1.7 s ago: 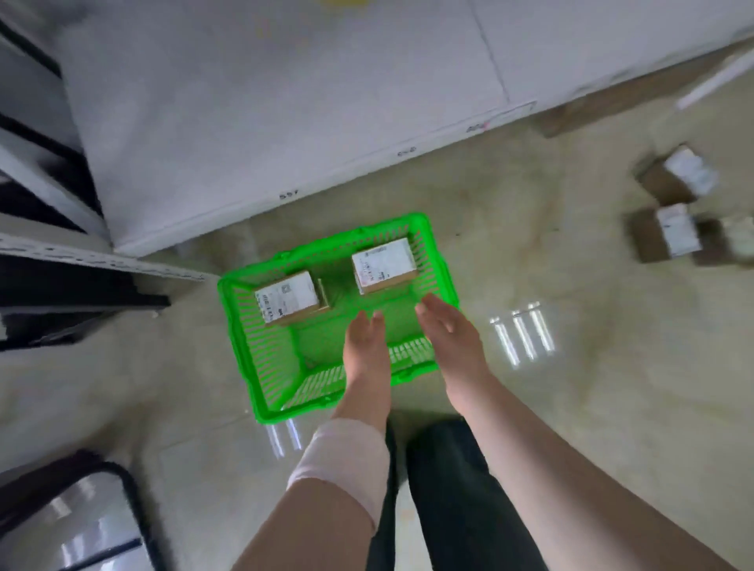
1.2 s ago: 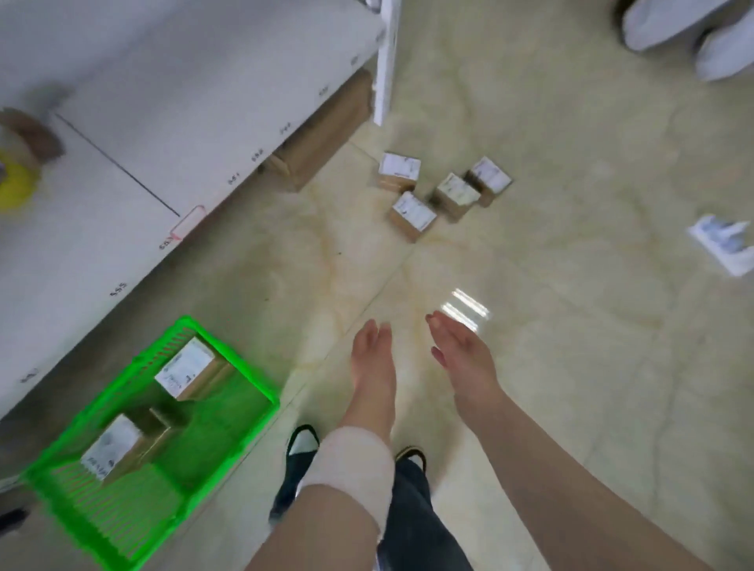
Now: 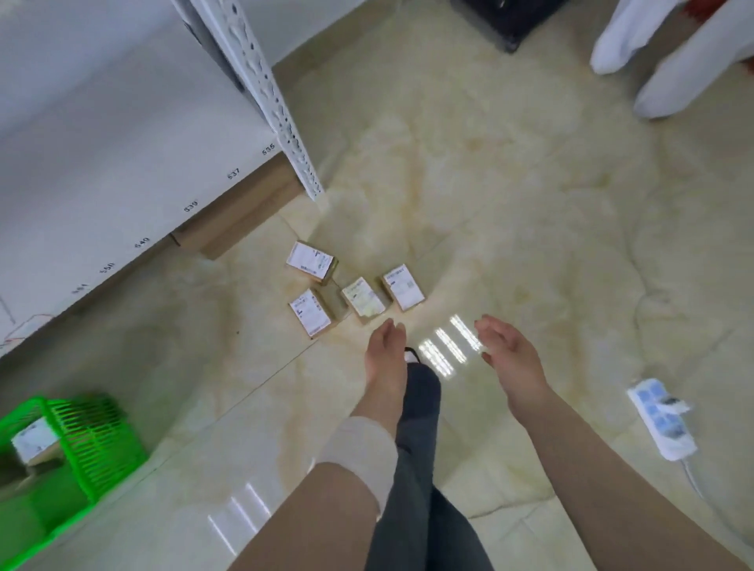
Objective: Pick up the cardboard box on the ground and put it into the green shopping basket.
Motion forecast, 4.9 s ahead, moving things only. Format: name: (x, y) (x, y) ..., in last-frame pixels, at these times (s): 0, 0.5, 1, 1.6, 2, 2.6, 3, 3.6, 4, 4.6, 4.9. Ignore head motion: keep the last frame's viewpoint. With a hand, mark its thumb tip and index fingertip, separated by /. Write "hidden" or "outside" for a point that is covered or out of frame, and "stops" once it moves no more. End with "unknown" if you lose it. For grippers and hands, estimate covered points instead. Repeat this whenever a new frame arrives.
small cardboard box with white barcode and QR label: (402, 287) (402, 287) (402, 287) (416, 287) (418, 306) (115, 570) outside outside outside (29, 500) (54, 492)
left hand: (398, 326)/(390, 320) (406, 275)/(399, 281) (402, 298)/(390, 303) (405, 293)/(401, 292) (397, 319)/(382, 311) outside outside outside outside (10, 504)/(23, 497) (28, 491)/(40, 493)
right hand: (476, 325)/(473, 327) (469, 249)/(469, 251) (426, 281)/(429, 279) (423, 278)/(421, 281) (428, 288)/(423, 285) (122, 535)/(144, 507) outside outside outside (23, 493)/(43, 484) (59, 482)/(72, 473)

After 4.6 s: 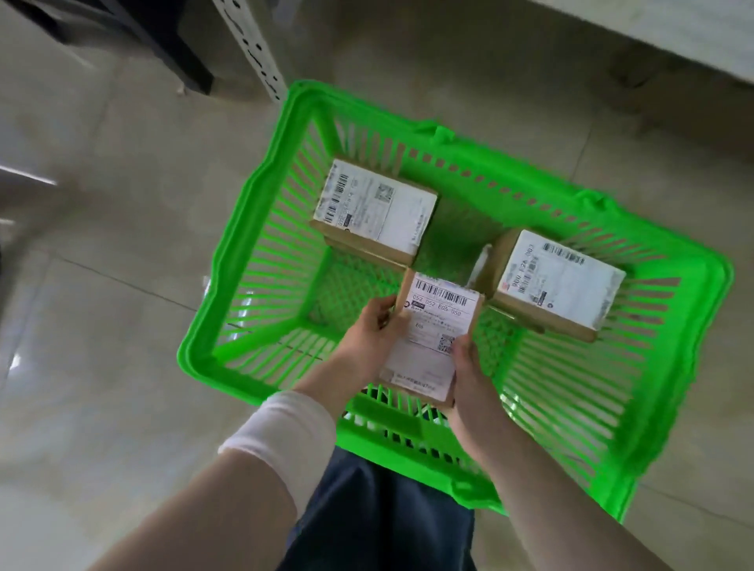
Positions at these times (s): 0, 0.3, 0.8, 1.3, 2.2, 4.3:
small cardboard box with white barcode and QR label: (431, 337) (433, 344) (430, 340) (442, 341) (477, 371) (474, 371)
left hand: (409, 311)/(400, 300) (417, 305)/(402, 311) (417, 317)/(387, 290) (422, 318)/(398, 304) (439, 361)/(433, 361) unknown
right hand: (456, 332)/(436, 318) (454, 343)/(445, 330) (448, 336)/(451, 318) (462, 328)/(468, 313) (499, 379)/(503, 370) unknown

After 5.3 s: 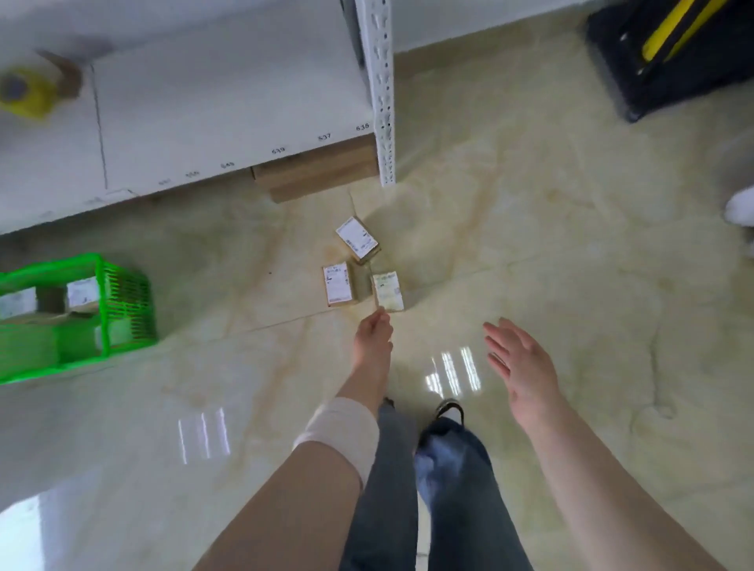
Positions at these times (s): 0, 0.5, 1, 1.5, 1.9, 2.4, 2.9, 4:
small cardboard box with yellow-stained label: (386, 291) (386, 291) (391, 293) (392, 294) (376, 288) (230, 380) outside outside
left hand: (384, 322)/(385, 313) (383, 308)/(380, 306) (375, 287)/(373, 288) (376, 287)/(379, 289) (345, 286)/(349, 282) (184, 397)/(198, 380) outside outside
right hand: (498, 331)/(494, 320) (431, 284)/(428, 286) (391, 282)/(392, 288) (397, 281)/(398, 280) (380, 264)/(380, 265) (225, 351)/(238, 344) (1, 478)/(28, 463) outside

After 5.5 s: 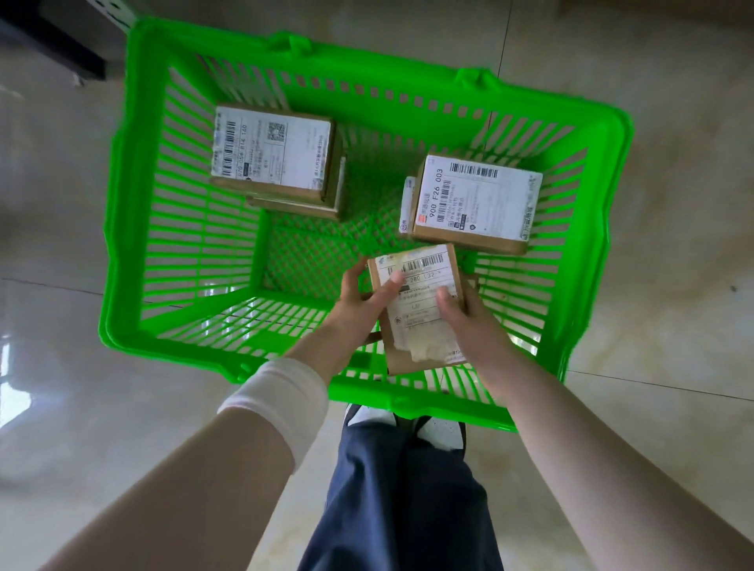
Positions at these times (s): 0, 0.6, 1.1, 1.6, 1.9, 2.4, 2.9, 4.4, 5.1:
small cardboard box with yellow-stained label: (418, 307) (429, 309) (434, 315) (441, 308) (445, 311) stops
left hand: (402, 272)/(373, 261) (396, 284)/(386, 266) (387, 297)/(387, 298) (397, 297)/(388, 298) (400, 300)/(370, 293) unknown
right hand: (436, 287)/(431, 267) (440, 297)/(443, 265) (477, 299)/(504, 283) (483, 287)/(512, 262) (472, 286)/(519, 261) unknown

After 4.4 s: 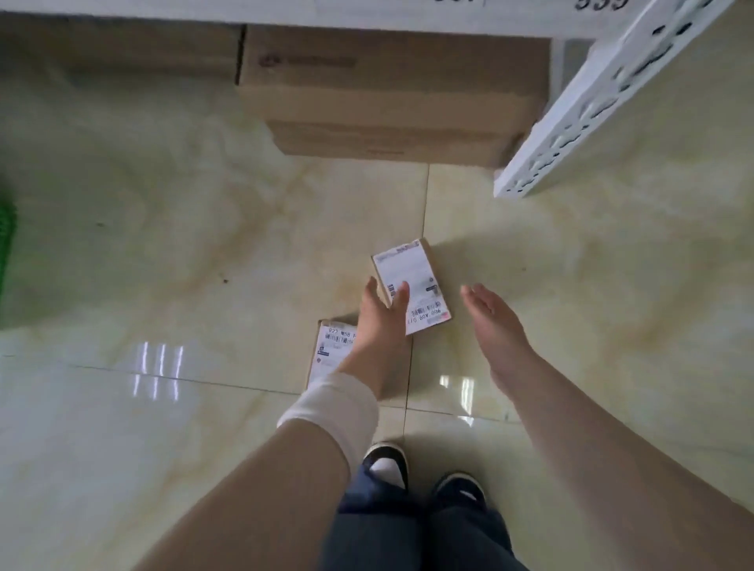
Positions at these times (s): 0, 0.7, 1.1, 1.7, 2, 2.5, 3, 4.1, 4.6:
small cardboard box labeled 900 A09 072: (411, 286) (435, 326) hidden hidden hidden hidden hidden outside outside
left hand: (404, 285)/(374, 279) (407, 291)/(395, 292) unknown
right hand: (463, 283)/(473, 282) (463, 298)/(442, 299) unknown

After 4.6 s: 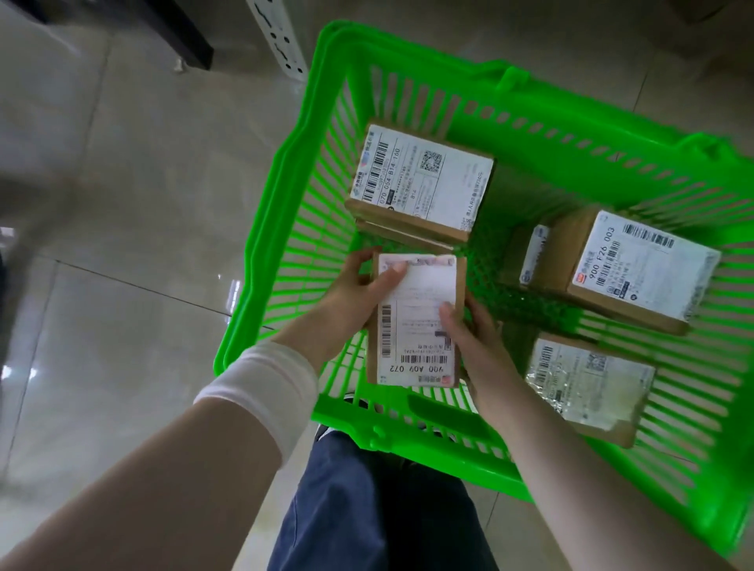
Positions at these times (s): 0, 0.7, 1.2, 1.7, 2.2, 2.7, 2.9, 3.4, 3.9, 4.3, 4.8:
small cardboard box labeled 900 A09 072: (417, 319) (416, 315) (400, 316) (390, 319) (387, 321) (387, 321) (387, 321) (387, 321) (387, 321) (387, 321) hidden
left hand: (402, 262)/(382, 251) (412, 285)/(387, 281) (359, 305)/(347, 292) (353, 311)/(344, 301) (442, 409)/(407, 360) unknown
right hand: (434, 307)/(445, 280) (437, 301)/(489, 287) (435, 314)/(426, 313) (421, 322)/(417, 318) (547, 465)/(571, 429) unknown

